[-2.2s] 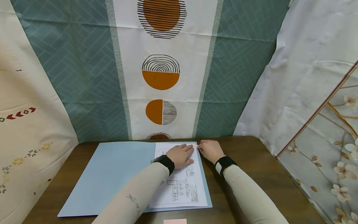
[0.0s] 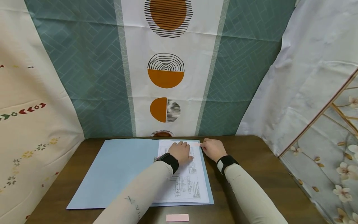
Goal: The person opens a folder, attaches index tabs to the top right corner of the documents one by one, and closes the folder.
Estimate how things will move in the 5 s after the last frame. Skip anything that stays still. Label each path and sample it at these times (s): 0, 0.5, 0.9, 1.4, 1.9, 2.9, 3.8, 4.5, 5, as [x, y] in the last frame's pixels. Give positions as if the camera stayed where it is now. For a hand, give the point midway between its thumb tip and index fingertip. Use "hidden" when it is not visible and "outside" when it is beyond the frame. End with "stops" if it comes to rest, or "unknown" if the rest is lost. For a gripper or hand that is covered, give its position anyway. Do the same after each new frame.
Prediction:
white technical drawing sheet: [181, 170] [181, 170] [181, 170] [181, 170] [178, 170] [180, 169] [176, 165] [156, 164] [146, 167]
pink index tab: [197, 144] [200, 144] [200, 144] [200, 144] [200, 144] [200, 144] hidden hidden [127, 137]
left hand: [189, 153] [188, 169] [192, 187] [193, 195] [188, 195] [189, 187] [166, 180] [140, 184] [129, 186]
right hand: [200, 147] [202, 152] [204, 167] [206, 181] [208, 192] [206, 198] stops

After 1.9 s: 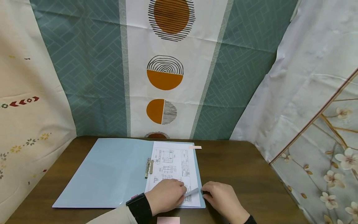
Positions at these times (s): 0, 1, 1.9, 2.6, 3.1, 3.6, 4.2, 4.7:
white technical drawing sheet: [173, 172] [175, 171] [171, 166] [151, 165] [140, 168] [139, 167] [134, 168] [133, 168]
pink index tab: [195, 147] [195, 147] hidden hidden [123, 137] [123, 140] [124, 143] [120, 144]
left hand: [182, 198] [182, 190] [160, 181] [133, 185] [121, 186] [129, 182] [135, 184] [157, 186]

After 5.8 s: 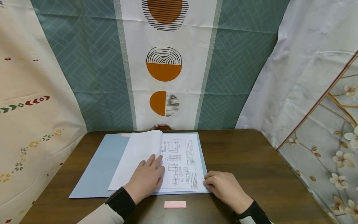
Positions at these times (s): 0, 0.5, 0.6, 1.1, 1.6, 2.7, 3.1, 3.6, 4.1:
pad of pink index tabs: [175, 204] [175, 204] [175, 204] [175, 204] [175, 204] [177, 204] [178, 204] [180, 201] [181, 196]
left hand: [161, 176] [161, 180] [161, 181] [167, 182] [171, 204] [171, 208] [171, 206] [174, 206] [174, 197]

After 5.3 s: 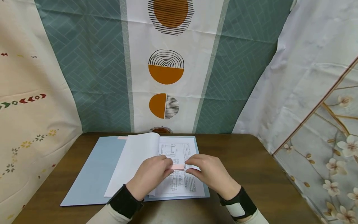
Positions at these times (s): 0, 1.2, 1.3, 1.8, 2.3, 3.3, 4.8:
pad of pink index tabs: [177, 167] [177, 168] [177, 168] [177, 171] [180, 174] [176, 174] [180, 203]
pink index tab: hidden hidden hidden [180, 169] [180, 169] [181, 167] [186, 161]
left hand: [170, 172] [173, 173] [174, 173] [175, 175] [175, 177] [174, 177] [176, 204]
right hand: [185, 169] [179, 170] [180, 171] [179, 171] [182, 169] [185, 166] [189, 162]

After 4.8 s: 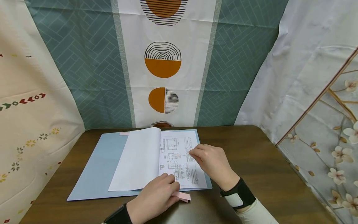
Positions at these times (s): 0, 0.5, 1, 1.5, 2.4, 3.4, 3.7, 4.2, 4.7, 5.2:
pad of pink index tabs: [181, 196] [182, 201] [181, 203] stops
pink index tab: [186, 155] [186, 155] [185, 156] [185, 156] [186, 155] [194, 132] [195, 133] stops
left hand: [176, 198] [176, 204] [174, 205] [173, 186] [168, 171] stops
right hand: [189, 156] [189, 157] [188, 158] [188, 157] [190, 156] [198, 133] [199, 132] [198, 133] [198, 135] [199, 136]

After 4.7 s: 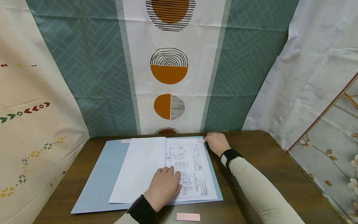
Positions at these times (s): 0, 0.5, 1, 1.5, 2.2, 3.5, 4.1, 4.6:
left hand: [177, 181] [177, 181] [177, 181] [177, 182] [183, 172] [202, 151] [199, 147] [202, 153]

